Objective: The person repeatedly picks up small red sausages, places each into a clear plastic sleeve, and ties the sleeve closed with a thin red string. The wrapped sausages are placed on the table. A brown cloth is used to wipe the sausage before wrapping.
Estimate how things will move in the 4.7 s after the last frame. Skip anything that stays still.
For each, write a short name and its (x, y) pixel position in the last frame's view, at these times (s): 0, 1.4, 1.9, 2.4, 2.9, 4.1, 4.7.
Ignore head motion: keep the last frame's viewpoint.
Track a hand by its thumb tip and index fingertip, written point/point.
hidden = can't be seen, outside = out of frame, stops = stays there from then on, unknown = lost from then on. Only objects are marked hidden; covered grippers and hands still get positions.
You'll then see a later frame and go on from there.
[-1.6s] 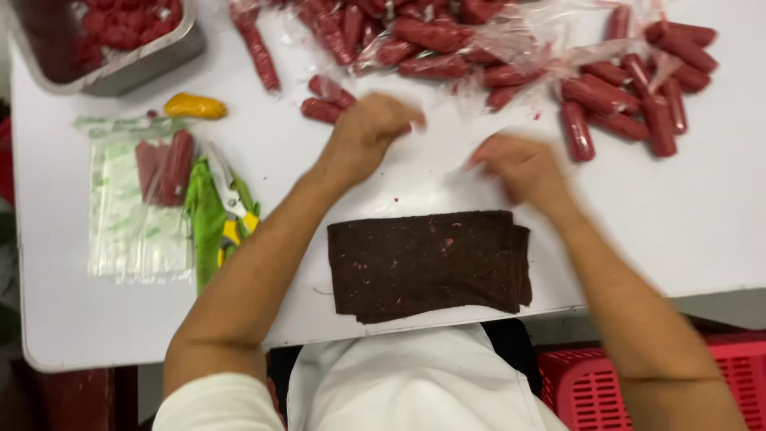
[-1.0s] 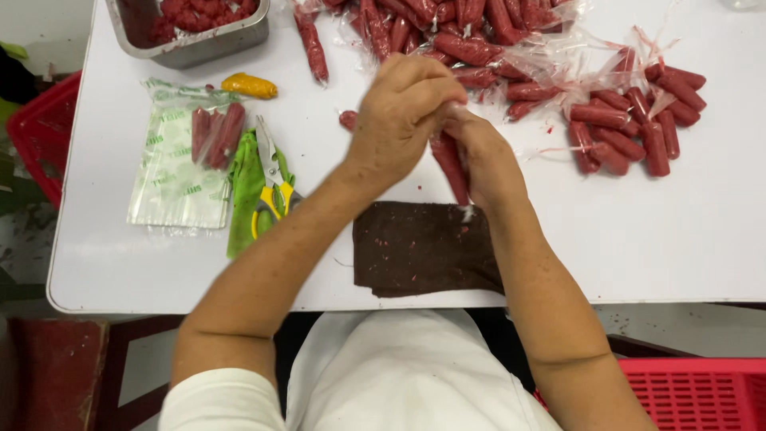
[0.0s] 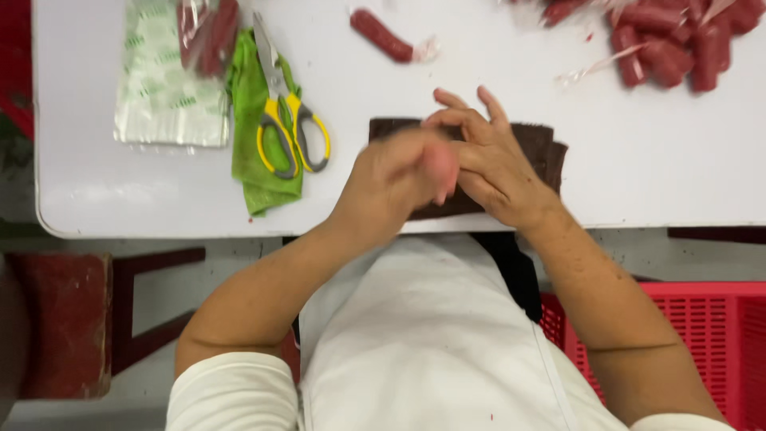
red sausage in clear sleeve: hidden (466, 172) (487, 166) (504, 160) (601, 44) stops
red sausage in clear sleeve: (382, 36) (382, 36) (382, 36) (382, 36) hidden (435, 190) (412, 202)
left hand: (451, 167)/(455, 171) (483, 202)/(476, 161) (493, 136)/(497, 122) (494, 67)/(480, 70) (446, 40)/(437, 49) (470, 232)/(437, 134) (423, 216)/(428, 197)
right hand: (450, 166)/(436, 173) (473, 180)/(469, 176) (472, 149)/(505, 136) (495, 112)/(484, 132) (491, 74)/(487, 33) (436, 180)/(423, 188) (726, 42)/(736, 48)

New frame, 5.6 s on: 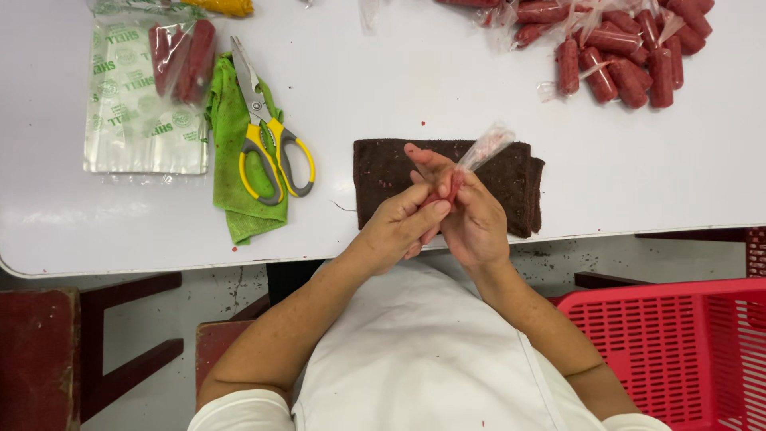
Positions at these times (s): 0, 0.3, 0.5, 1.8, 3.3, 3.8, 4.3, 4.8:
red sausage in clear sleeve: (438, 198) (433, 198) (420, 202) (337, 198) (422, 260) (434, 188) (445, 187) (456, 166)
left hand: (444, 202)/(449, 207) (435, 200)/(441, 206) (429, 208)/(417, 213) (347, 212)/(316, 223) (410, 255)/(420, 259) (440, 175)/(436, 202) (455, 197)/(440, 173) (463, 168)/(468, 159)
right hand: (459, 187)/(443, 198) (465, 182)/(455, 169) (471, 185)/(499, 139) outside/(552, 55) (459, 285)/(454, 292) (453, 196)/(449, 202) (452, 196)/(442, 185) (440, 169)/(467, 152)

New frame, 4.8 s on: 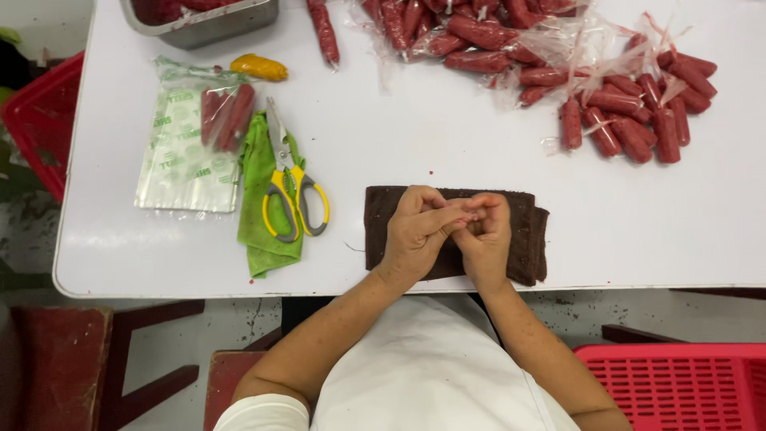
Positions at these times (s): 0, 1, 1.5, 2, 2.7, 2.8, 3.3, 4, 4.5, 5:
red sausage in clear sleeve: (462, 215) (638, 121) stops
red sausage in clear sleeve: (476, 61) (481, 121) (440, 216) (433, 243) (412, 263) (429, 338) (429, 189) (441, 243) (471, 237) (497, 231)
left hand: (464, 220)/(468, 212) (502, 103)/(507, 101) (469, 123)/(499, 151) (466, 205)/(433, 235) (397, 318)/(396, 323) (387, 319)/(386, 321) (460, 219)/(459, 232) (456, 287)/(443, 238) (441, 218)/(445, 208) (488, 149)/(469, 153)
right hand: (445, 217)/(471, 203) (526, 126)/(522, 99) (461, 192)/(461, 198) (448, 234)/(442, 245) (402, 324)/(400, 326) (426, 355)/(427, 365) (456, 191)/(454, 191) (450, 245)/(441, 248) (431, 223)/(454, 216) (488, 191)/(476, 202)

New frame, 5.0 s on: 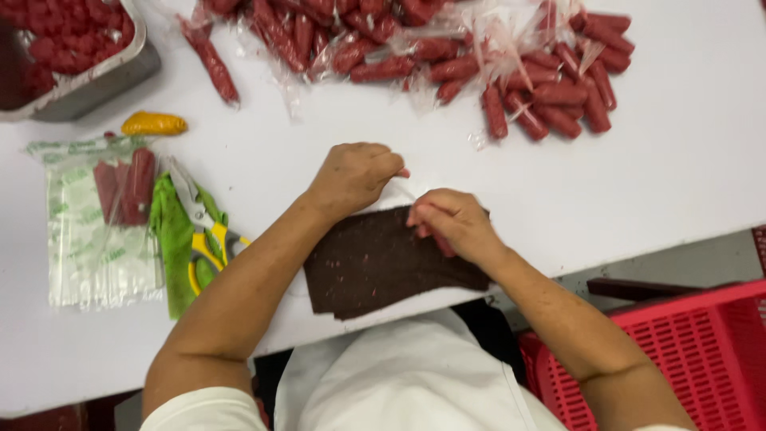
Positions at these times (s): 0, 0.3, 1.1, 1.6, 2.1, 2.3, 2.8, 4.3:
red sausage in clear sleeve: (381, 69) (393, 73) (379, 265) (334, 302) (378, 410) (347, 271) (414, 269) (539, 110)
left hand: (408, 164)/(392, 170) (373, 79)/(381, 69) (349, 216)/(390, 224) (275, 299)/(333, 282) (338, 375)/(354, 363) (381, 271)/(393, 287) (395, 247)/(389, 257) (428, 63)/(423, 52)
right hand: (420, 206)/(411, 218) (520, 125)/(542, 85) (402, 240)/(403, 243) (385, 274)/(372, 283) (393, 414)/(391, 400) (369, 269)/(371, 257) (406, 275)/(398, 269) (439, 171)/(420, 174)

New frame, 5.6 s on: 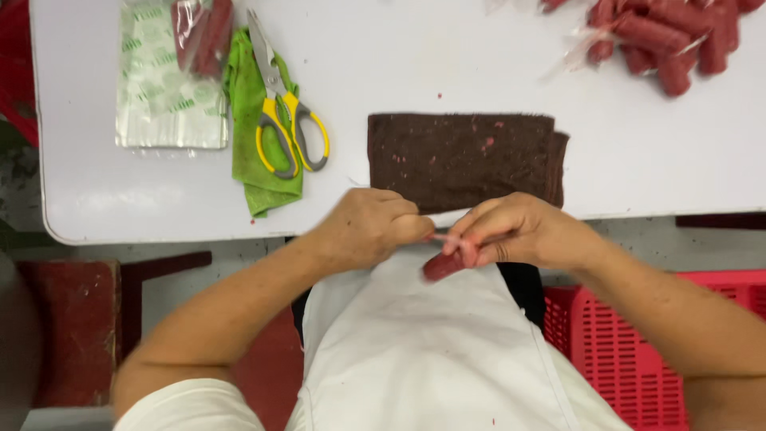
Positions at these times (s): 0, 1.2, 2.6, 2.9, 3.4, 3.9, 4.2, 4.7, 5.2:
red sausage in clear sleeve: (444, 263) (486, 121) (683, 16) stops
red sausage in clear sleeve: hidden hidden (482, 128) (478, 158) (454, 208) (493, 134) (484, 137) (484, 139) (557, 141)
left hand: (425, 232)/(428, 227) (471, 115)/(464, 100) (524, 59)/(526, 76) (491, 116)/(477, 172) (423, 260)/(427, 260) (465, 130)/(463, 137) (496, 163)/(494, 117) (483, 127)/(458, 78) (534, 63)/(518, 75)
right hand: (465, 268)/(458, 264) (463, 123)/(492, 111) (485, 108)/(469, 125) (490, 138)/(460, 175) (471, 257)/(450, 265) (483, 144)/(488, 144) (487, 151)/(481, 150) (479, 122)/(501, 108) (545, 103)/(526, 130)

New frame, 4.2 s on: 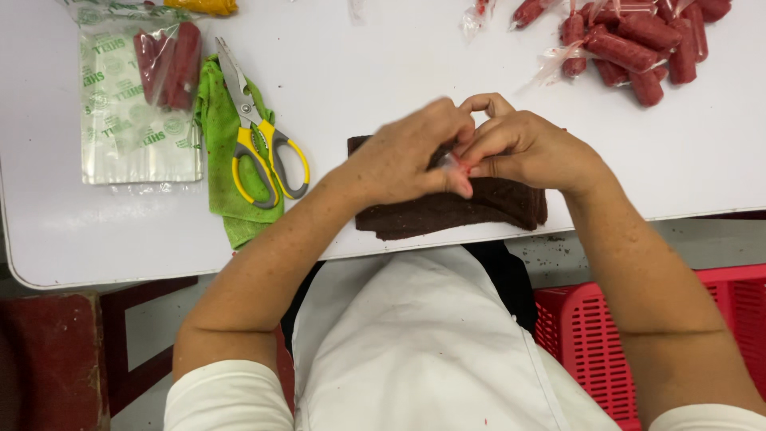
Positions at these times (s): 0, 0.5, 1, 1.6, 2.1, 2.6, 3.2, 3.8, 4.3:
red sausage in clear sleeve: (461, 165) (462, 161) (534, 160) hidden hidden hidden hidden hidden hidden
red sausage in clear sleeve: (529, 11) (529, 11) (529, 11) (498, 91) (449, 132) (388, 156) (273, 159) (206, 77) (349, 152)
left hand: (472, 197)/(469, 146) (460, 151)/(432, 103) (507, 85)/(492, 95) (493, 106)/(495, 97) (466, 149)/(451, 118) (392, 160)/(362, 178) (261, 183)/(244, 127) (157, 74)/(162, 61) (316, 142)/(334, 162)
right hand: (465, 177)/(459, 176) (455, 145)/(477, 129) (520, 124)/(503, 150) (553, 79)/(518, 65) (553, 94)/(583, 53) (402, 132)/(401, 157) (285, 117)/(298, 134) (147, 33)/outside (411, 114)/(402, 144)

